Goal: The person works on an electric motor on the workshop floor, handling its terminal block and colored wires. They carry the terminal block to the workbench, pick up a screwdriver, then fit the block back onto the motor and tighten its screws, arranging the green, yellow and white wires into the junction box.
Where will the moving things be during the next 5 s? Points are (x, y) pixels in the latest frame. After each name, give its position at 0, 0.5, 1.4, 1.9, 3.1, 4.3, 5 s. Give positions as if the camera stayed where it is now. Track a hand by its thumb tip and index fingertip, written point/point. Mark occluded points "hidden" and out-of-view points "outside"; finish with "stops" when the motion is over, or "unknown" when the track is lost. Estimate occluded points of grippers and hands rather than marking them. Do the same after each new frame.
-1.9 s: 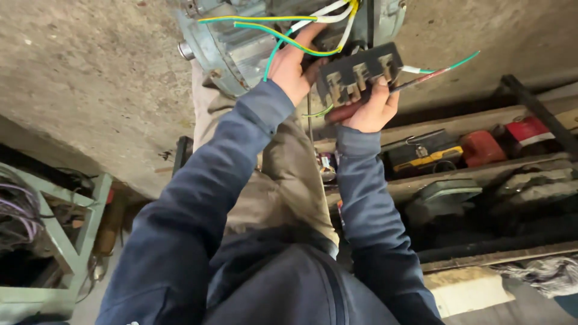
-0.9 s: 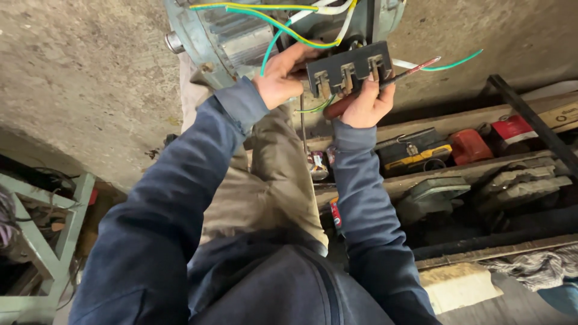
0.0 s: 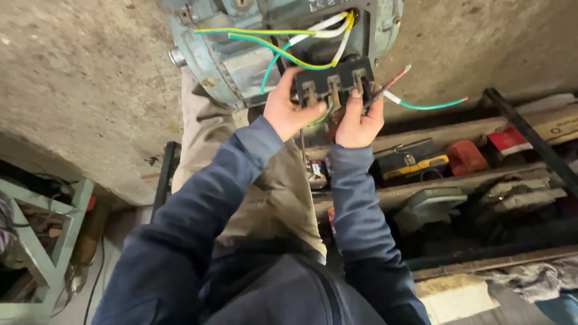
black terminal block: (334, 82) (328, 72) (332, 67) (334, 62) (339, 55) stops
red-handled screwdriver: (368, 103) (371, 86) (368, 84) (370, 85) (391, 155) (365, 137) (349, 134)
left hand: (325, 113)/(317, 72) (322, 81)/(310, 53) (323, 78)/(309, 56) (325, 76)/(309, 52) (330, 64)/(317, 45) (323, 71)/(318, 53) (326, 68)/(323, 49)
right hand: (358, 90)/(364, 80) (354, 80)/(360, 71) (354, 81)/(362, 72) (355, 77)/(365, 67) (379, 169)/(391, 130) (376, 158)/(381, 138) (377, 153)/(352, 137)

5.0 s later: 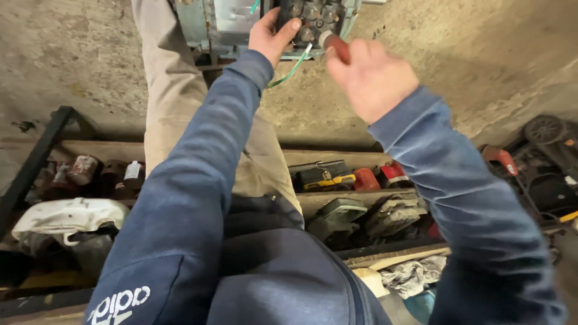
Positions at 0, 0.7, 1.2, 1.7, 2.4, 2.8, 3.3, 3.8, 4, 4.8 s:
black terminal block: (311, 19) (316, 15) (315, 13) (316, 9) outside outside outside outside outside outside
red-handled screwdriver: (331, 42) (320, 52) (313, 47) (322, 44) (336, 52) (347, 66) (327, 45) (330, 50) (327, 44) (348, 40)
left hand: (297, 21)/(294, 10) (306, 22)/(298, 6) (309, 18)/(299, 7) (311, 10)/(299, 8) (318, 42)/(302, 13) (315, 39)/(303, 7) (306, 33)/outside (300, 33)/(293, 1) (299, 27)/outside (313, 46)/(302, 25)
right hand: (350, 68)/(333, 45) (338, 88)/(353, 72) (336, 74)/(318, 43) (344, 70)/(332, 45) (341, 79)/(346, 45) (346, 89)/(361, 58) (322, 66)/(340, 35) (331, 75)/(337, 39) (329, 70)/(328, 38) (355, 48)/(363, 40)

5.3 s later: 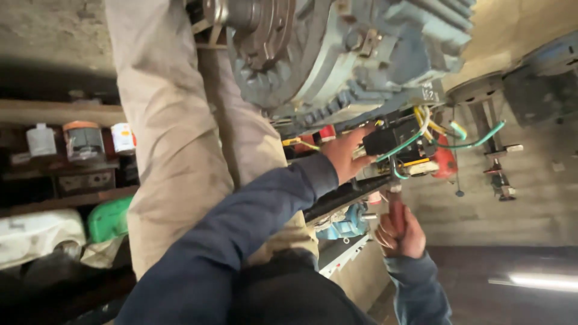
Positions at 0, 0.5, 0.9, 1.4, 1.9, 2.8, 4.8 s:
black terminal block: (391, 140) (384, 138) (382, 140) (397, 153) (397, 153) (397, 153) hidden
red-handled screwdriver: (396, 191) (396, 197) (395, 194) (387, 178) (396, 174) (398, 214) hidden
left hand: (371, 158)/(371, 124) (370, 161)/(367, 132) (367, 163)/(362, 131) (386, 159)/(386, 164) (390, 143)/(388, 145) (377, 185)/(400, 176) (327, 93)/(325, 93)
right hand: (410, 206)/(390, 200) (413, 214)/(399, 210) (411, 208)/(383, 200) (410, 187)/(391, 191) (418, 204)/(407, 195) (398, 262)/(415, 249) unknown

